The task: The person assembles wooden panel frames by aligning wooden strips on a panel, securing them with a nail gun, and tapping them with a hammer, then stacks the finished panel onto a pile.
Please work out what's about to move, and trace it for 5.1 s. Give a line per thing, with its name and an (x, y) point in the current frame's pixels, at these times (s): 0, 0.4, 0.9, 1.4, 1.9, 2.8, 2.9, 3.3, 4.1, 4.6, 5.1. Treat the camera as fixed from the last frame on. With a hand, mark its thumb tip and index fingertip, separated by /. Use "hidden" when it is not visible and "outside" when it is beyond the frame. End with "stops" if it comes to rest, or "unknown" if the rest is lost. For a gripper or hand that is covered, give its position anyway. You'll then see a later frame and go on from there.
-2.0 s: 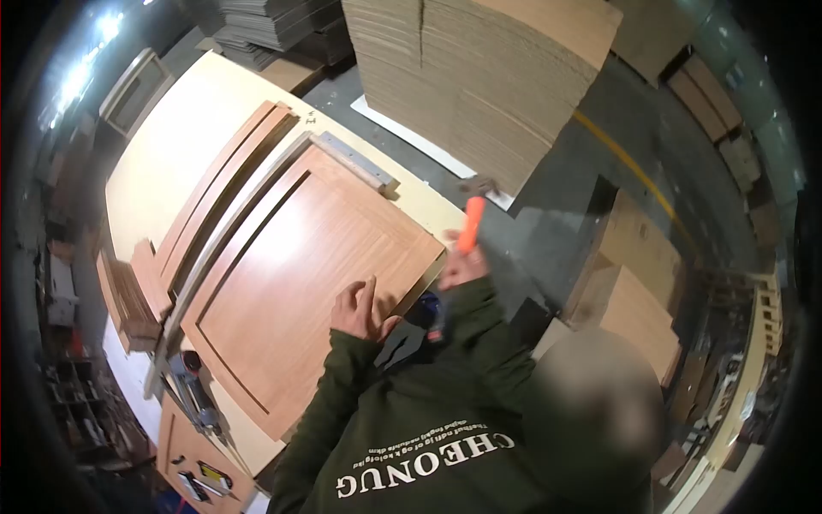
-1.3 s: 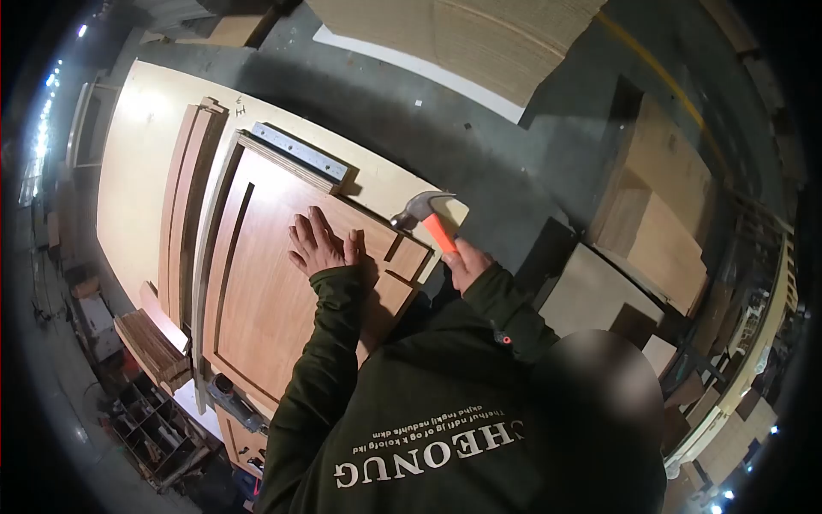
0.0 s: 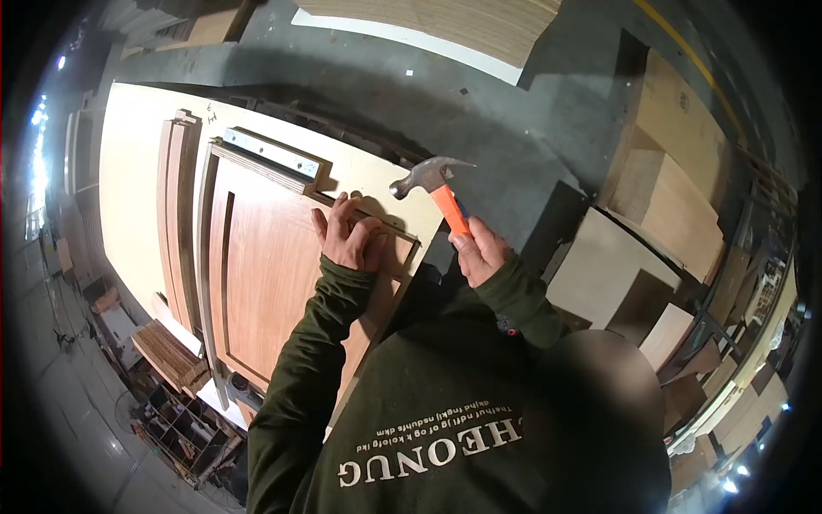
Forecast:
claw hammer with orange handle: (447, 206) (415, 227) (413, 221) (397, 232) (312, 250) (284, 445) stops
left hand: (381, 236)/(372, 219) (335, 250)/(300, 234) (329, 251)/(299, 233) (328, 252)/(301, 235) (355, 295)/(344, 269) (305, 435)/(303, 435) (316, 421)/(310, 421) (326, 411)/(313, 408) stops
right hand: (458, 234)/(460, 237) (434, 246)/(442, 231) (433, 244)/(442, 239) (426, 246)/(437, 237) (349, 277)/(345, 258) (394, 233)/(401, 203) (407, 251)/(411, 217) (402, 263)/(408, 232) (390, 241)/(388, 211) (428, 164)/(423, 147) (328, 407)/(301, 401)

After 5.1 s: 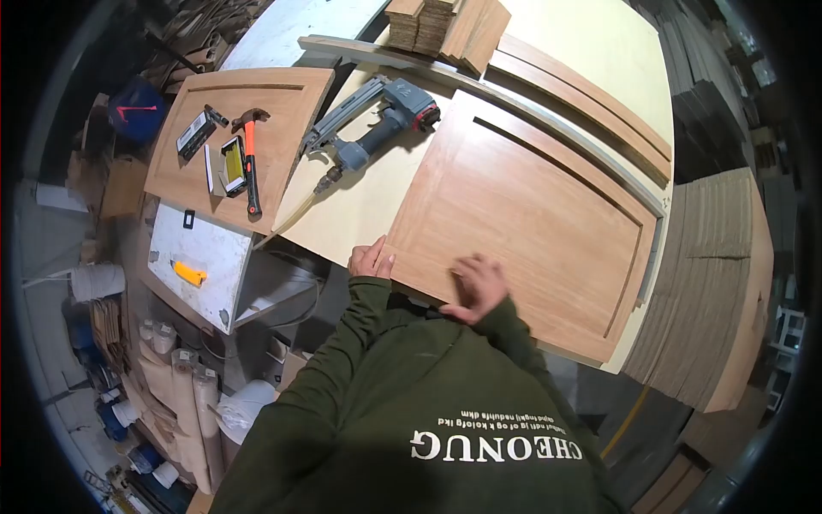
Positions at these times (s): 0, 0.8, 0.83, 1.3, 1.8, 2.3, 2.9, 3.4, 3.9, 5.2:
grey pneumatic nail gun: (380, 125) (380, 125) (380, 125) (383, 112) (330, 244) (349, 262) (328, 258) (318, 253) (350, 292) (404, 305)
left hand: (391, 259)/(382, 237) (390, 258)/(382, 238) (390, 259)/(382, 238) (391, 120)/(382, 99) (332, 266)/(341, 245) (336, 282)/(343, 257) (326, 275)/(332, 255) (314, 271)/(317, 251) (346, 306)/(337, 296) (405, 322)/(413, 304)
right hand: (458, 301)/(466, 264) (431, 294)/(428, 256) (432, 294)/(428, 256) (436, 291)/(433, 255) (435, 294)/(440, 259) (435, 294)/(441, 252) (436, 295)/(441, 258) (435, 295)/(441, 260) (434, 295)/(446, 263) (579, 356)/(600, 336)

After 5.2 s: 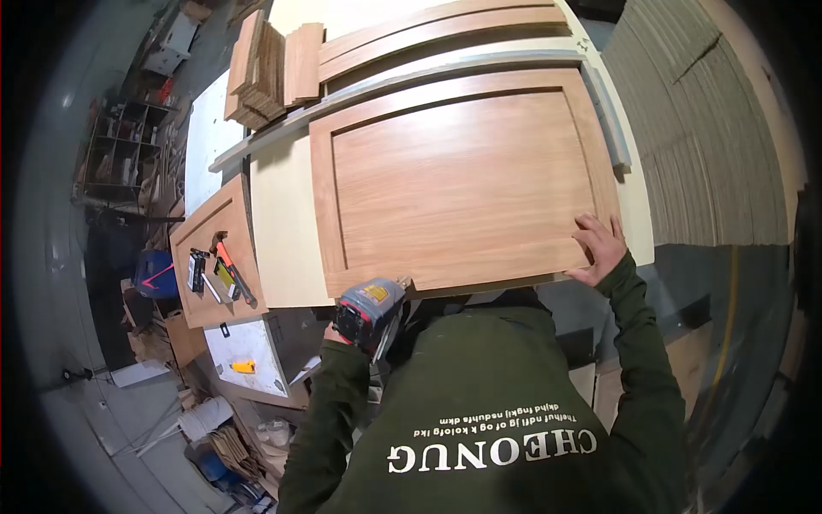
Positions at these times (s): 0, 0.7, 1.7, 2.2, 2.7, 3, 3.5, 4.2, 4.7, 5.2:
grey pneumatic nail gun: (370, 312) (383, 288) (386, 313) (449, 269) (451, 275) (452, 302) (460, 308) (542, 246) (544, 253) (539, 283)
left hand: (369, 326)/(371, 309) (397, 296)/(403, 277) (397, 330)/(393, 312) (476, 283)/(490, 260) (485, 285)/(492, 261) (484, 313)/(491, 288) (501, 323)/(502, 295) (592, 264)/(586, 244) (592, 260)/(594, 241) (579, 294)/(585, 275)
right hand: (569, 273)/(579, 237) (576, 271)/(585, 236) (575, 272)/(584, 237) (607, 267)/(612, 217) (610, 266)/(615, 214) (612, 264)/(617, 213) (624, 261)/(626, 206) stops

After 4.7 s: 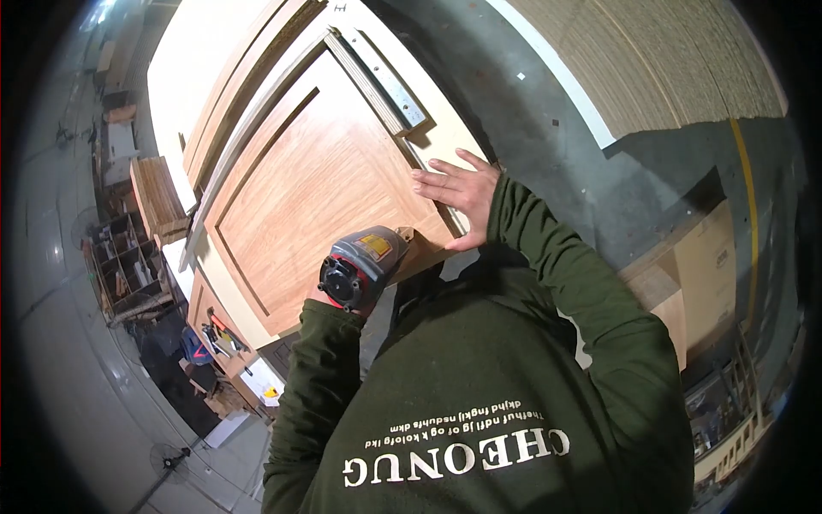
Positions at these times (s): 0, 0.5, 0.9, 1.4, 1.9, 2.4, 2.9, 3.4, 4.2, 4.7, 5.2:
claw hammer with orange handle: (221, 326) (221, 326) (221, 326) (221, 326) (221, 326) (221, 326) (219, 338) (250, 374) (270, 366) stops
grey pneumatic nail gun: (362, 267) (375, 293) (393, 304) (268, 359) (225, 305) stops
left hand: (376, 277)/(379, 253) (383, 311)/(389, 286) (384, 331)/(374, 306) (265, 366)/(257, 353) (263, 327)/(259, 322) (237, 344)/(237, 340) (245, 342)/(241, 339) (271, 376)/(278, 372) (289, 364)/(298, 367) stops

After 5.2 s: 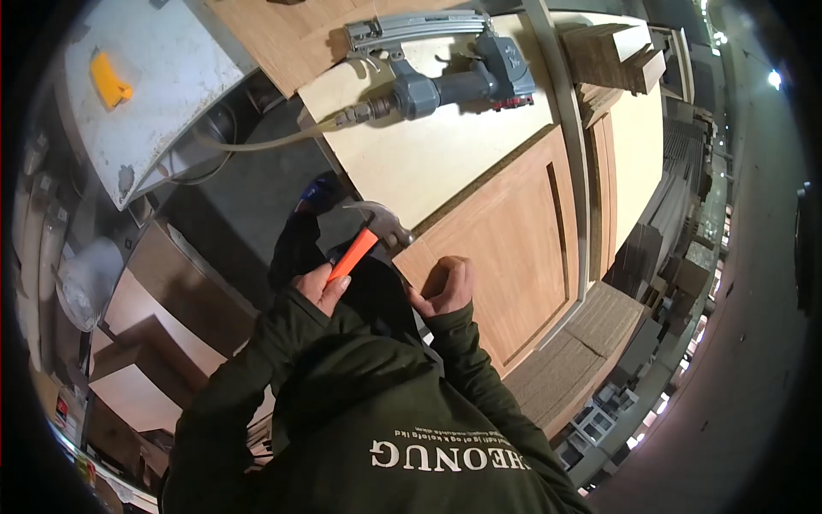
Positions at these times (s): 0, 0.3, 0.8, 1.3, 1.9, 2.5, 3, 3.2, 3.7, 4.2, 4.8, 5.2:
claw hammer with orange handle: (352, 256) (352, 258) (364, 247) (363, 254) (367, 279) (392, 179) (419, 222) (447, 240) (445, 242) (432, 235) hidden hidden
large framed wooden panel: (501, 251) (501, 251) (501, 251) (501, 251) (501, 251) (501, 251) (483, 262) (487, 261) (559, 302) (581, 280) (665, 355) (656, 362)
left hand: (341, 273)/(328, 278) (332, 273)/(321, 282) (349, 265)/(329, 272) (347, 272)/(328, 286) (347, 290)/(335, 292) (378, 198)/(365, 187) (392, 237)/(378, 224) (412, 248)/(398, 242) (413, 250)/(399, 240) (408, 236)/(395, 222) unknown
right hand: (408, 284)/(443, 262) (409, 286)/(445, 265) (413, 289)/(445, 264) (419, 293)/(452, 265) (440, 312)/(468, 284) (499, 377)/(505, 374) (471, 375)/(475, 373) (468, 374)/(473, 371) (580, 452)/(590, 447) (611, 475)/(622, 458) (663, 479)/(671, 482) (663, 481)/(673, 479)

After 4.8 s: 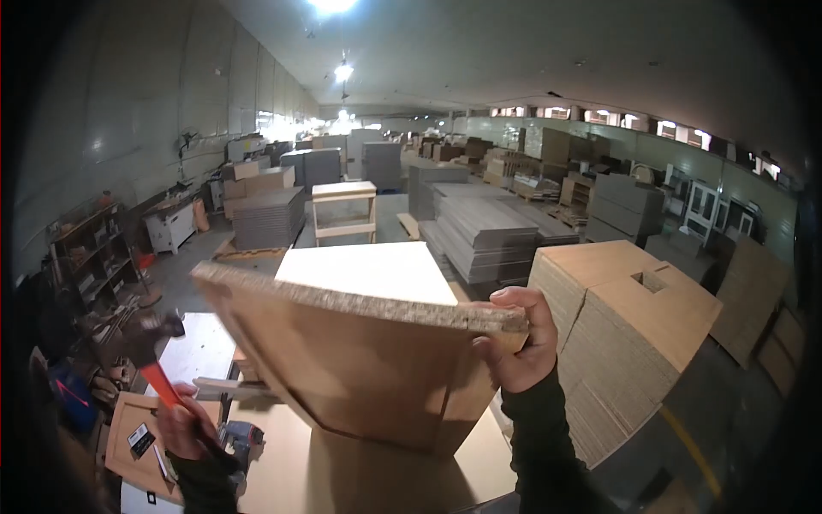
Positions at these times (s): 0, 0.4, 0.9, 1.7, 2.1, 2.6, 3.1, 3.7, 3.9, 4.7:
claw hammer with orange handle: (162, 383) (390, 314) (451, 265) (417, 286) (121, 386) (188, 470) (188, 463) (188, 463) (188, 463) hidden
large framed wooden panel: (372, 366) (380, 375) (375, 371) (373, 362) (379, 326) (402, 323) (410, 329) (399, 329) (381, 346) (379, 346)
left hand: (177, 405)/(189, 390) (311, 327)/(319, 290) (335, 286)/(351, 239) (349, 304)/(359, 260) (129, 400)/(135, 398) (185, 474)/(178, 465) (309, 431)/(308, 422) (261, 322)/(270, 320) (259, 351)/(266, 344) (198, 340)/(195, 313)
right hand: (466, 345)/(496, 299) (447, 359)/(491, 298) (445, 355)/(489, 292) (455, 325)/(489, 280) (498, 277)/(491, 258) (474, 255)/(477, 239) (393, 328)/(417, 286) (465, 415)/(480, 393) (476, 422)/(482, 404) (525, 351)/(543, 332)

